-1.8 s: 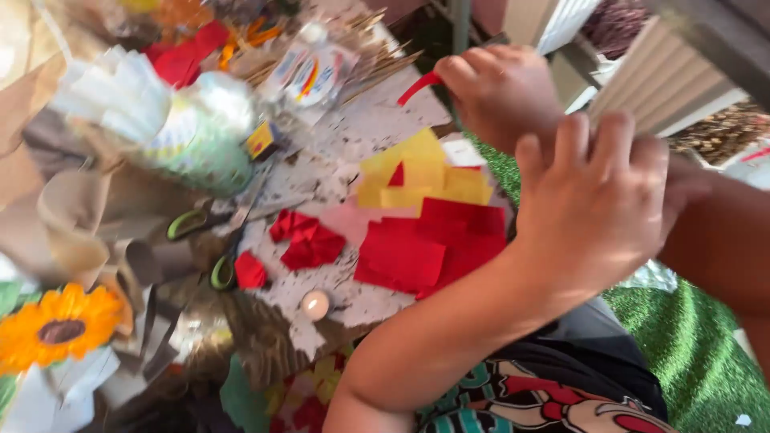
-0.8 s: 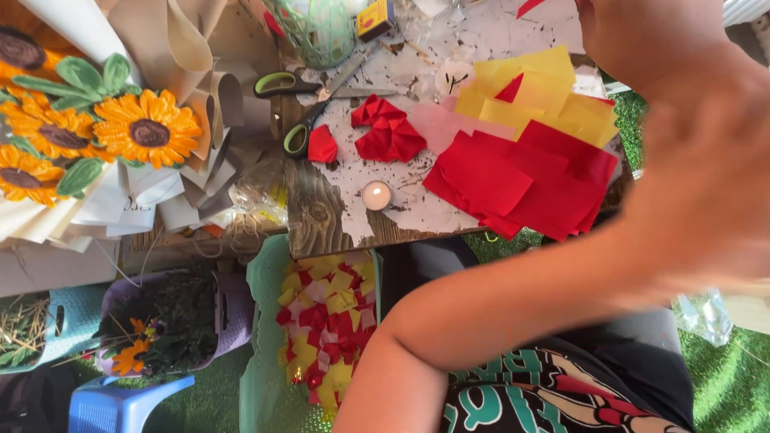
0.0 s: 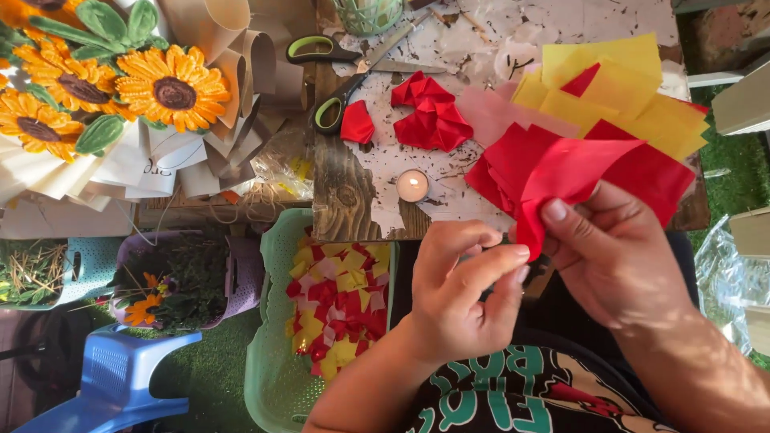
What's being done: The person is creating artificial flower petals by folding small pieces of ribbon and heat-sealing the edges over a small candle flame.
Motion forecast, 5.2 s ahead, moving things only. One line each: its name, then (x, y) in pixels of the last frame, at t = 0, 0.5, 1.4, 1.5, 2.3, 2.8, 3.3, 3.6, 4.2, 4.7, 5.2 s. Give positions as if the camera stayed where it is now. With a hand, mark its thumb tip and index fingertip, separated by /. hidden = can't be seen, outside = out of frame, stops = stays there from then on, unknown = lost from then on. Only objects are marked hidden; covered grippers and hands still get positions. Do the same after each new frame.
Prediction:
red satin ribbon piece: (568, 178) (543, 240) (491, 227) (484, 210) (449, 135) (448, 149) (507, 163) (573, 221) (580, 301) (535, 299) (499, 313)
left hand: (515, 264)/(520, 249) (497, 275)/(500, 263) (463, 275)/(433, 248) (455, 269)/(423, 234) (360, 190)/(333, 172) (361, 190)/(335, 173) (458, 234)/(447, 182) (528, 313)/(531, 204) (593, 276)/(603, 266) (530, 288)/(534, 263) (465, 290)/(468, 291)
right hand: (552, 209)/(551, 197) (530, 258)/(537, 246) (487, 277)/(518, 183) (478, 264)/(509, 172) (427, 175)/(466, 116) (430, 183)/(469, 118) (476, 214)/(549, 133) (560, 282)/(635, 172) (609, 296)/(614, 213) (539, 290)/(535, 202) (502, 294)/(490, 210)

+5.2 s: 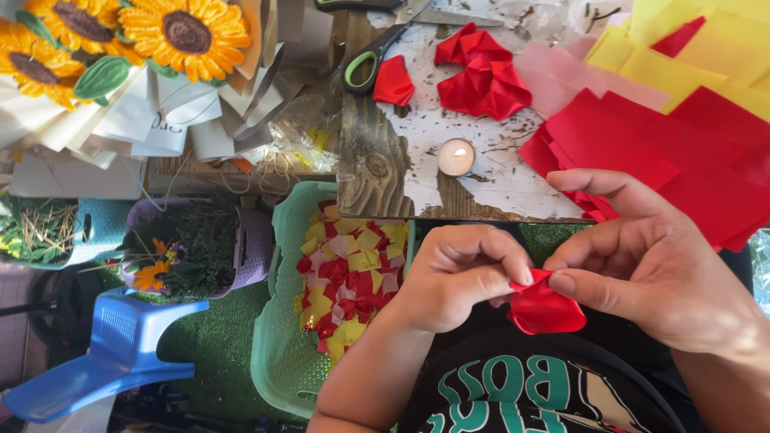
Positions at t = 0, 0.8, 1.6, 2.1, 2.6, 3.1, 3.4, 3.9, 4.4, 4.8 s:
red satin ribbon piece: (545, 304) (522, 224) (491, 181) (492, 181) (547, 255) (578, 265) (426, 76) (442, 83) stops
red satin ribbon piece: (609, 144) (609, 144) (609, 144) (609, 144) (609, 144) (609, 144) (609, 144) (617, 135) (670, 224) (687, 221)
left hand: (514, 276)/(521, 278) (433, 207)/(415, 170) (388, 166)/(373, 143) (392, 164)/(379, 143) (540, 237)/(524, 223) (606, 264)/(612, 263) (456, 49)/outside (700, 208)/(678, 142) (735, 266)/(755, 264) (666, 272)/(664, 261)
right hand: (557, 284)/(546, 185) (513, 211)/(572, 95) (473, 157)/(519, 64) (480, 157)/(530, 62) (561, 245)/(661, 109) (606, 269)/(681, 145) outside/(751, 172) (753, 227)/outside (748, 238)/(672, 201) (736, 249)/(693, 239)

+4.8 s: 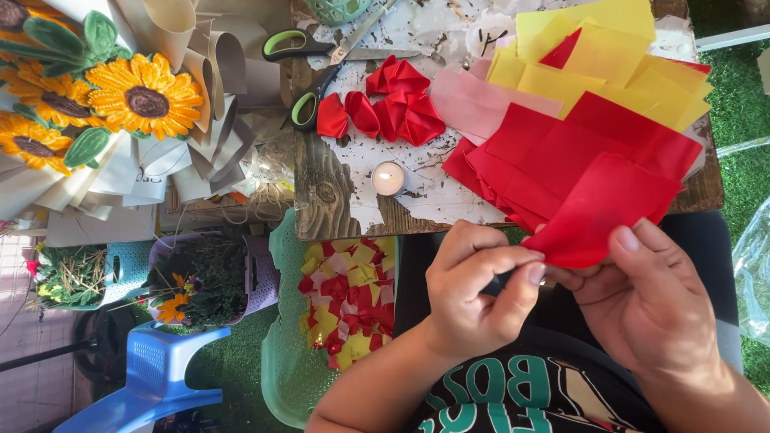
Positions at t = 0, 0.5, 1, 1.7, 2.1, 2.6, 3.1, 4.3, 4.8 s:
red satin ribbon piece: (598, 212) (574, 224) (535, 235) (464, 199) (441, 120) (436, 133) (435, 129) (578, 298) (558, 297)
left hand: (535, 263)/(535, 254) (515, 277)/(536, 287) (500, 292)/(481, 278) (396, 266)/(364, 229) (322, 195)/(299, 176) (323, 200)/(305, 183) (327, 201)/(310, 184) (532, 294)/(535, 279) (549, 302)/(557, 277)
right hand: (618, 235)/(583, 229) (544, 269)/(568, 207) (510, 289)/(528, 212) (434, 250)/(455, 154) (395, 169)/(430, 93) (398, 176)/(429, 95) (396, 173)/(428, 94) (680, 312)/(593, 167) (556, 296)/(551, 187)

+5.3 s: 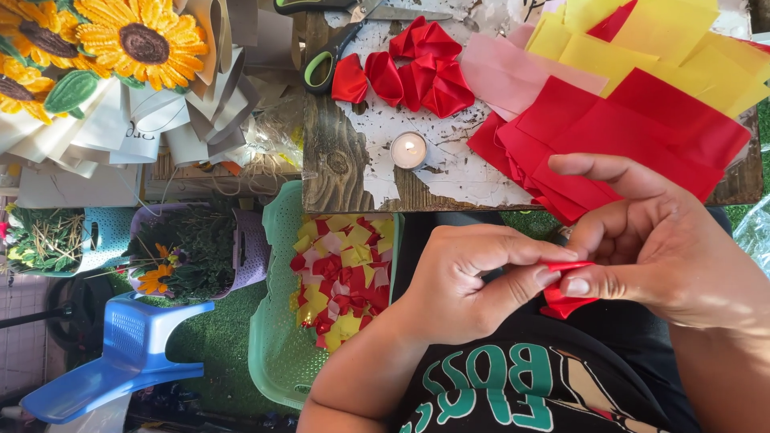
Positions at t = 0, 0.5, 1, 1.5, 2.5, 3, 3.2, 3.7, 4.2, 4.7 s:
red satin ribbon piece: (565, 289) (559, 298) (515, 260) (460, 163) (455, 162) (501, 222) (521, 249) (464, 69) (430, 82) (430, 82)
red satin ribbon piece: (592, 130) (592, 130) (592, 130) (592, 130) (592, 130) (592, 130) (592, 130) (592, 130) (592, 130) (609, 107)
left hand: (552, 269)/(571, 254) (514, 269)/(550, 271) (469, 243)/(477, 219) (331, 160)/(310, 131) (336, 156)/(314, 126) (446, 264)/(420, 174) (456, 224)/(477, 228) (453, 68)/outside (633, 146)/(587, 86) (582, 124)/(614, 101)
right hand: (568, 288)/(545, 167) (563, 288)/(543, 167) (504, 243)/(545, 114) (433, 137)/(477, 41) (420, 140)/(455, 43) (488, 218)/(555, 83) (527, 250)/(612, 120) (746, 205)/(700, 168) (734, 187)/outside (656, 192)/(706, 142)

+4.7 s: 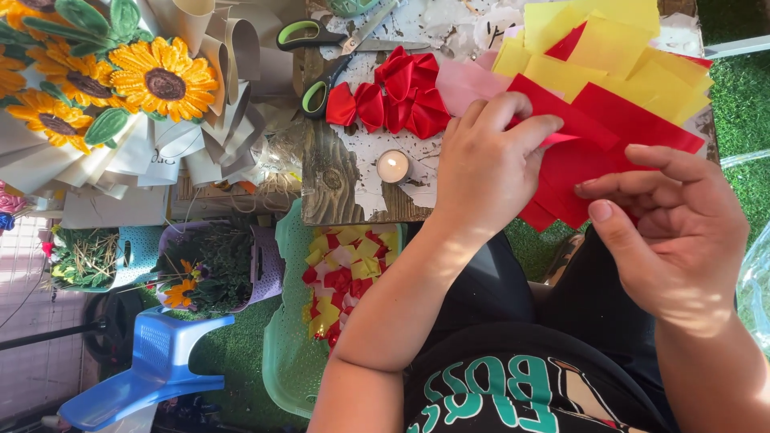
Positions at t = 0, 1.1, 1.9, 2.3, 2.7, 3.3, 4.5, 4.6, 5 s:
red satin ribbon piece: (565, 125) (678, 152) (635, 171) (599, 185) (553, 197) (474, 115) (447, 132) (449, 130) (459, 107)
left hand: (532, 143)/(554, 122) (597, 212)/(591, 198) (566, 236)/(573, 230) (533, 230)/(519, 215) (484, 247)/(450, 210) (312, 170)/(269, 147) (313, 176)/(279, 152) (314, 176)/(279, 150) (307, 174)/(289, 154)
right hand: (592, 203)/(630, 157) (681, 170)/(659, 113) (590, 216)/(669, 151) (549, 224)/(611, 159) (503, 264)/(546, 138) (406, 160)/(452, 99) (392, 170)/(419, 98) (392, 167)/(420, 94) (402, 157)/(445, 85)

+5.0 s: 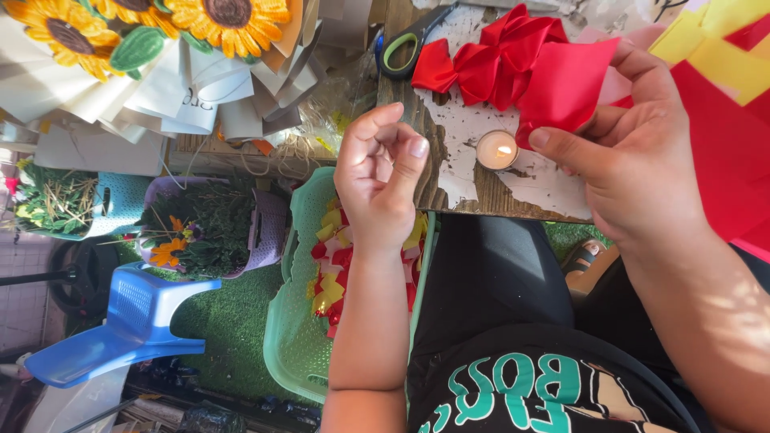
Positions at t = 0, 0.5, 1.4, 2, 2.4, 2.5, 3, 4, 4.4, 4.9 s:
red satin ribbon piece: (565, 88) (768, 209) (742, 309) (755, 325) (750, 322) (743, 314) (633, 233) (531, 154) (534, 167) (561, 178)
left hand: (420, 141)/(400, 113) (750, 257)/(680, 237) outside (748, 304)/(769, 281) (734, 297)/(746, 296) (719, 285)/(736, 282) (570, 198)/(562, 168) (439, 149)/(433, 132) (440, 151)/(435, 134) (479, 180)/(439, 130)
right hand: (534, 137)/(602, 56) (672, 253)/(767, 101) (737, 296)/outside outside/(729, 169) (752, 283)/(737, 160) (743, 276)/(738, 157) (634, 213)/(709, 119) (532, 127)/(587, 70) (531, 139)/(583, 78) (571, 152)/(649, 96)

